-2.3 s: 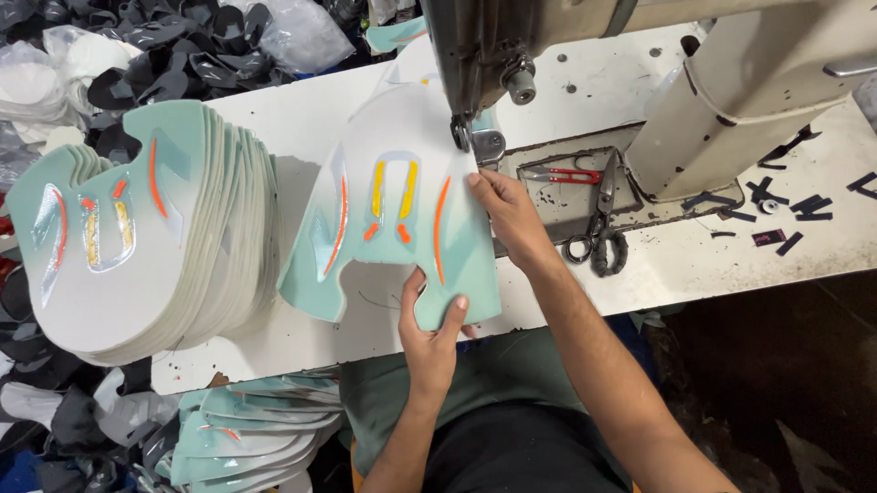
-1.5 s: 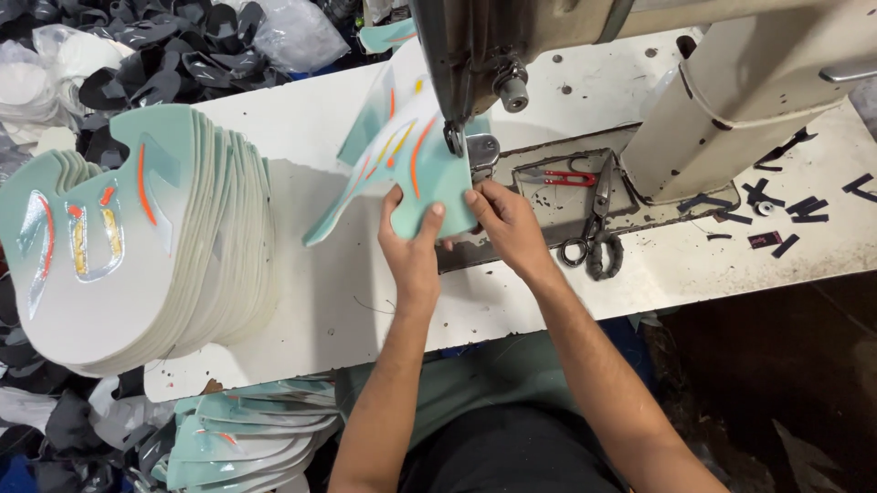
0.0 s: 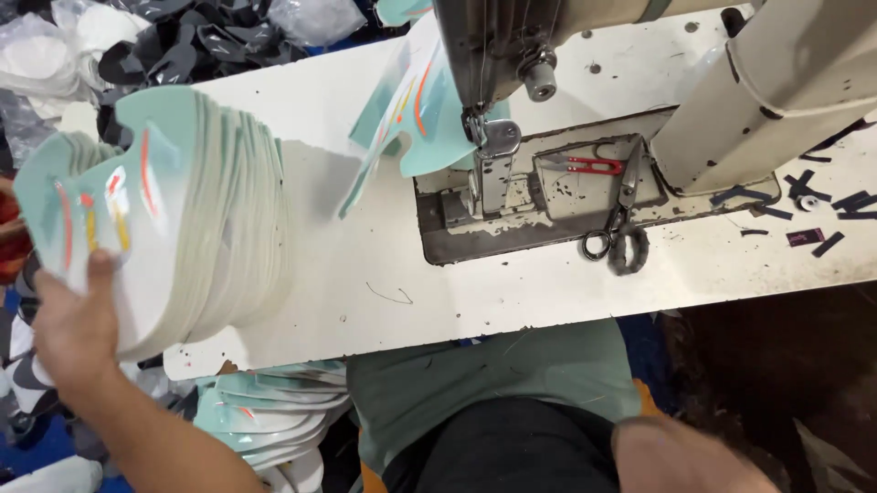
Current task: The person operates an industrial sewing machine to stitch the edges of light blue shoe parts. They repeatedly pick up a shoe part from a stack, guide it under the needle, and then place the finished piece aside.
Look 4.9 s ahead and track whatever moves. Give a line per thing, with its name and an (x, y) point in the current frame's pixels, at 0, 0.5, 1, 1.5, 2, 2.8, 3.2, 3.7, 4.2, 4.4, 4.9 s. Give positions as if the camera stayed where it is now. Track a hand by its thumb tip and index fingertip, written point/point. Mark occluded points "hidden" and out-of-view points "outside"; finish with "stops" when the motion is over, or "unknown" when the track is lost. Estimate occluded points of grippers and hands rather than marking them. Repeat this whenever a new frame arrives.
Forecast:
mint and white shoe upper: (408, 104) (408, 104) (408, 104) (408, 104) (408, 104) (408, 104) (408, 104) (438, 114) (404, 99) stops
mint and white shoe upper: (106, 226) (209, 260) (322, 297) (447, 338) (428, 319) (418, 274) (419, 283) (427, 282) (417, 275) (414, 282) (396, 240)
mint and white shoe upper: (371, 120) (371, 120) (371, 120) (371, 120) (371, 120) (371, 120) (371, 120) (390, 79) (376, 46) stops

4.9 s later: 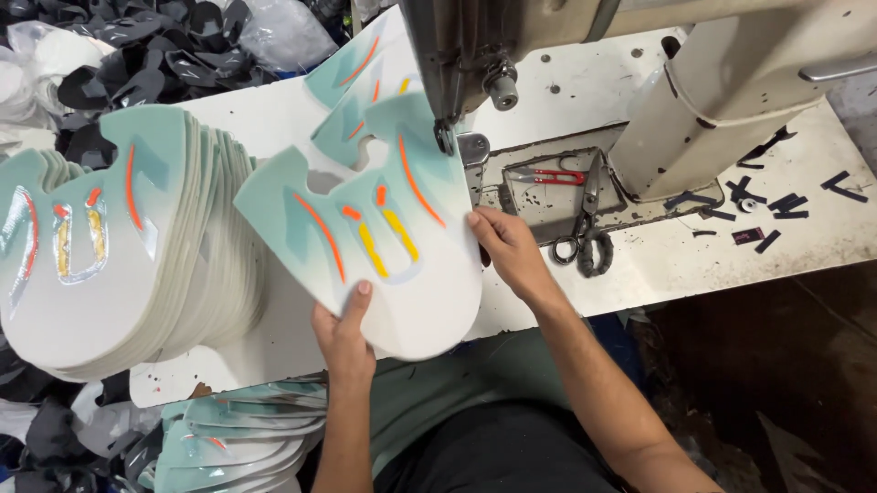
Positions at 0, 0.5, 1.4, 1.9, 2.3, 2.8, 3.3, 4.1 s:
mint and white shoe upper: (381, 236) (370, 192) (342, 129) (319, 166) (337, 201) (369, 214) (374, 179) (369, 112)
left hand: (365, 283)/(354, 259) (356, 239)/(339, 217) (344, 178)/(318, 162) (380, 222)/(362, 211) (401, 270)/(399, 256) (422, 328)/(402, 284) (441, 252)/(418, 226) (422, 149)/(402, 134)
right hand: (471, 214)/(464, 236) (463, 192)/(456, 213) (456, 164)/(452, 197) (459, 171)/(451, 200) (436, 210)/(423, 204) (456, 180)/(441, 194) (463, 177)/(447, 189) (464, 175)/(462, 193)

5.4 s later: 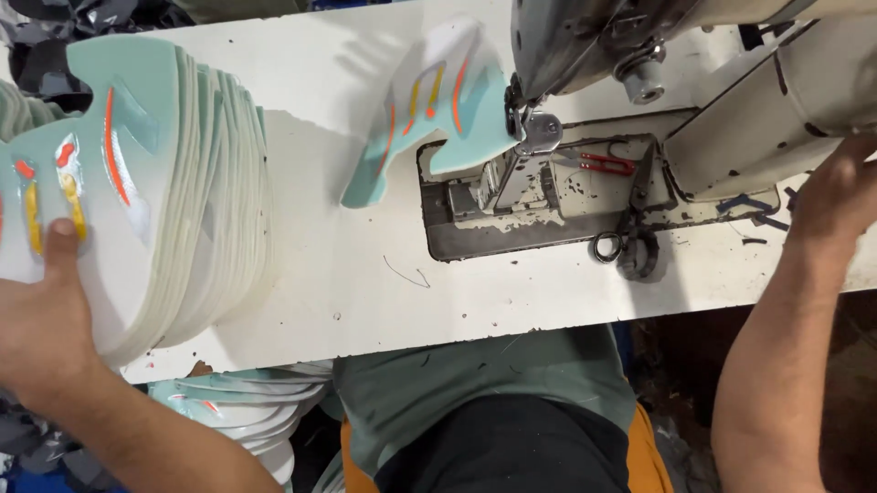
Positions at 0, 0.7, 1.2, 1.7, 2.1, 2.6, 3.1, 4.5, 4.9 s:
mint and white shoe upper: (423, 104) (423, 104) (423, 104) (423, 104) (423, 104) (423, 104) (423, 104) (486, 33) (472, 37)
mint and white shoe upper: (52, 212) (72, 204) (71, 207) (63, 209) (36, 281) (441, 317) (436, 290) (438, 273) (434, 267)
left hand: (74, 225)/(32, 234) (88, 265)/(54, 285) (92, 264)/(46, 277) (80, 252)/(33, 263) (145, 315)/(74, 308) (428, 392)/(413, 343) (426, 359)/(412, 318) (424, 311)/(410, 300) (437, 315)/(425, 303)
right hand: (859, 126)/(862, 94) outside/(858, 101) (861, 145)/(867, 120) (844, 147)/outside (538, 250)/(510, 245) (524, 193)/(505, 211) (506, 167)/(492, 184) (502, 55)/(500, 53) (536, 112)/(518, 96)

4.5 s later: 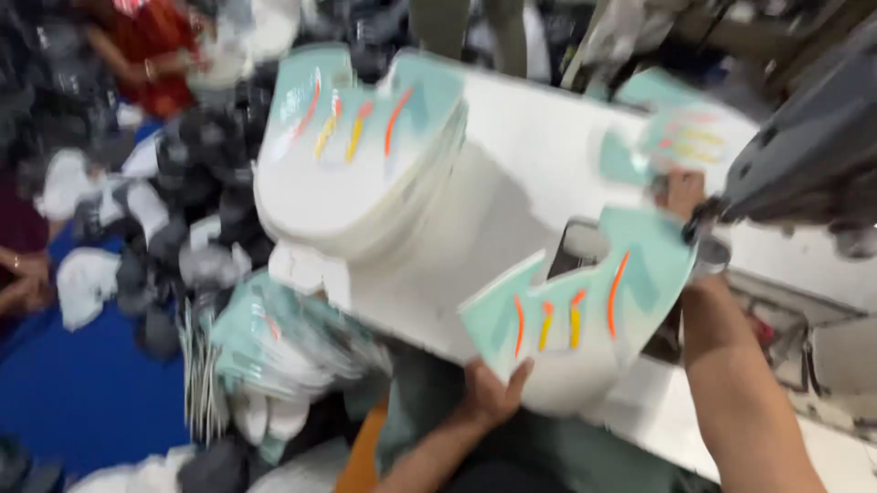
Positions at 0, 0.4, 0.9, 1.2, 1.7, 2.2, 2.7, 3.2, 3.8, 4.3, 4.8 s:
mint and white shoe upper: (565, 318) (559, 312) (548, 314) (552, 306) (570, 265) (584, 203) (591, 167) (561, 182) (555, 259) (583, 241) (600, 204)
left hand: (527, 346)/(517, 332) (534, 356)/(527, 341) (494, 352)/(497, 320) (510, 341)/(507, 305) (530, 303)/(526, 273) (547, 244)/(536, 213) (560, 205)/(546, 183) (576, 252)/(566, 231) (492, 317)/(526, 305) (582, 356)/(571, 318) (613, 305)/(597, 268)
right hand: (674, 164)/(672, 161) (695, 223)/(683, 203) (642, 337)/(624, 337) (651, 303)/(625, 297) (670, 266)/(638, 267) (669, 258)/(633, 256) (675, 252)/(638, 265) (676, 250)/(639, 267) (649, 263)/(626, 259) (666, 259)/(642, 257) (669, 258)/(644, 257)

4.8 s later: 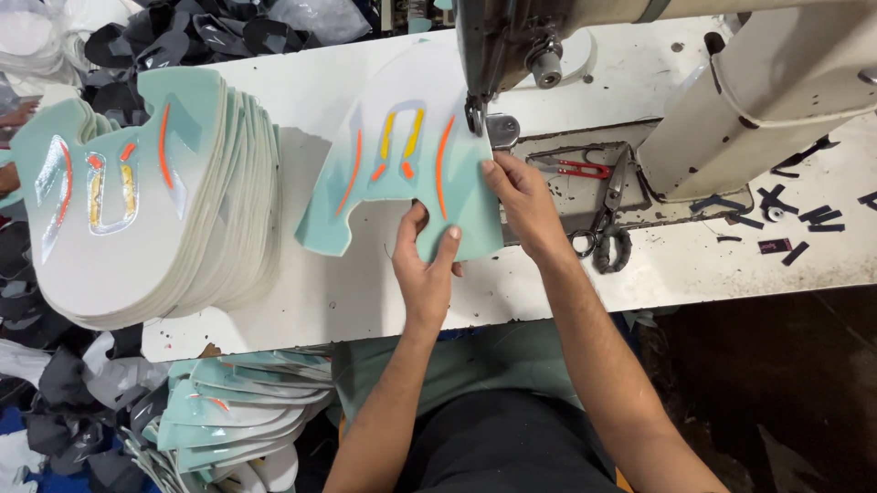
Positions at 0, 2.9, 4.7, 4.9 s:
mint and white shoe upper: (397, 144) (418, 103) stops
mint and white shoe upper: (112, 193) (248, 274) (413, 259) (416, 260)
left hand: (455, 227)/(434, 201) (308, 399)/(294, 361) (401, 326)/(396, 300) (408, 318)/(401, 296)
right hand: (485, 164)/(472, 172) (432, 248)/(414, 232) unknown

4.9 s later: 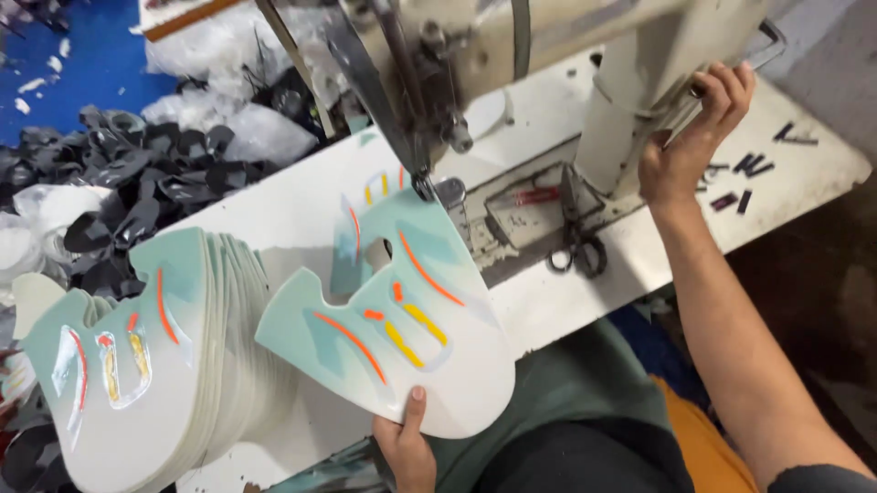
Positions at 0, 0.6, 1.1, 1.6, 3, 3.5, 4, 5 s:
mint and white shoe upper: (375, 194) (361, 159) (367, 151) (367, 151) (367, 151) (367, 151) (367, 151) hidden
mint and white shoe upper: (406, 329) (406, 306) (401, 320) (396, 318) (405, 301) (398, 301) (370, 311) (326, 228)
left hand: (416, 387)/(404, 367) (414, 359)/(399, 351) (414, 368)/(405, 362) (399, 370)/(402, 363) (412, 364)/(403, 357) (406, 364)/(394, 353) (361, 349)/(339, 323) (320, 266)/(300, 251)
right hand: (669, 116)/(686, 83) (395, 163)/(379, 137) (471, 213)/(456, 206) (458, 269)/(462, 286) (491, 294)/(476, 296) (481, 309)/(470, 309) (459, 297)/(455, 304) (419, 225)/(414, 246)

